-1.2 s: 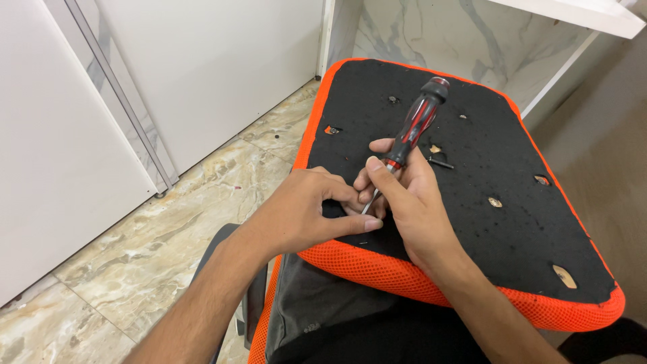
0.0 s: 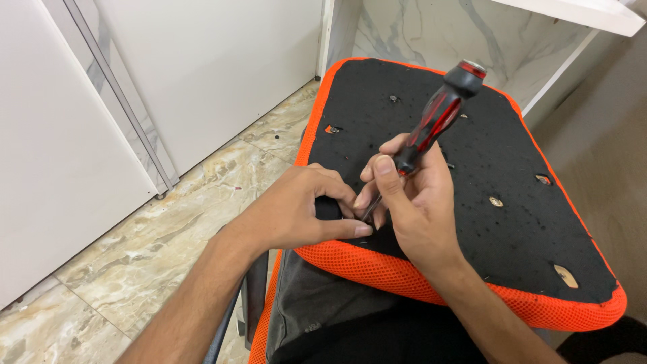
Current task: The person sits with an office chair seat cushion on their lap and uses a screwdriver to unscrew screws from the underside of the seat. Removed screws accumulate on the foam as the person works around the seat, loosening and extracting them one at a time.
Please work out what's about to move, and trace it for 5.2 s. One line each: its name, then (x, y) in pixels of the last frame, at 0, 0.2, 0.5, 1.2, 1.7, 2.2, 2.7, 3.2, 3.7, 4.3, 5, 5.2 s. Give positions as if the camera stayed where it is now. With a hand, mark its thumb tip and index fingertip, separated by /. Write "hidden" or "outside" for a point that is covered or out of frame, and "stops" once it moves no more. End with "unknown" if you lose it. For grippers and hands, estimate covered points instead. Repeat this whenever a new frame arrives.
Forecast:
red and black screwdriver: (424, 139) (424, 138) (432, 137) (443, 138) (474, 138) (491, 142) (475, 139) (472, 139) (469, 137) (446, 136) (458, 132) (455, 130)
small black screw: hidden (359, 225) (362, 218) (362, 210) (365, 196) (359, 199) (360, 206) (364, 209) stops
left hand: (362, 237)/(353, 222) (350, 231)/(356, 221) (354, 217)/(359, 206) (354, 208)/(342, 202) (357, 200)/(356, 191) (367, 210)/(365, 189) (361, 215)/(371, 194) (375, 224)/(372, 199) (376, 227)/(368, 209) (376, 228)/(372, 210) (377, 229)/(367, 206) (375, 229)/(364, 214)
right hand: (381, 161)/(384, 147) (386, 158)/(387, 138) (391, 155)/(394, 135) (429, 144)/(401, 136) (466, 143)/(426, 135) (482, 147)/(439, 140) (469, 144)/(428, 136) (464, 144)/(427, 137) (459, 145)/(423, 138) (430, 135)/(407, 137) (463, 145)/(411, 137) (445, 150)/(411, 137)

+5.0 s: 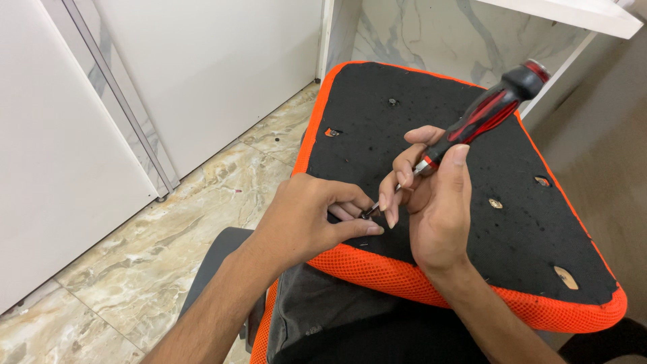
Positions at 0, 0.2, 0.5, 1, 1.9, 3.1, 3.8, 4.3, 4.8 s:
red and black screwdriver: (456, 135) (453, 134) (458, 138) (466, 150) (439, 144) (457, 134) (453, 138) (449, 120) (415, 125)
small black screw: (364, 215) (364, 213) (364, 215) (364, 215) (347, 214) (364, 217) (364, 220) (368, 208) (364, 212)
left hand: (377, 231)/(366, 209) (374, 232)/(364, 216) (372, 231)/(366, 212) (373, 232)/(366, 210) (368, 224)/(358, 217) (370, 231)/(370, 206) (368, 231)/(373, 210) (380, 217)/(377, 208) (379, 221)/(377, 211)
right hand: (461, 148)/(410, 141) (443, 153)/(409, 141) (446, 149)/(410, 144) (420, 153)/(412, 154) (415, 151)/(391, 143) (434, 158)/(418, 130) (443, 152)/(407, 147) (439, 120)/(449, 67) (412, 129)/(452, 28)

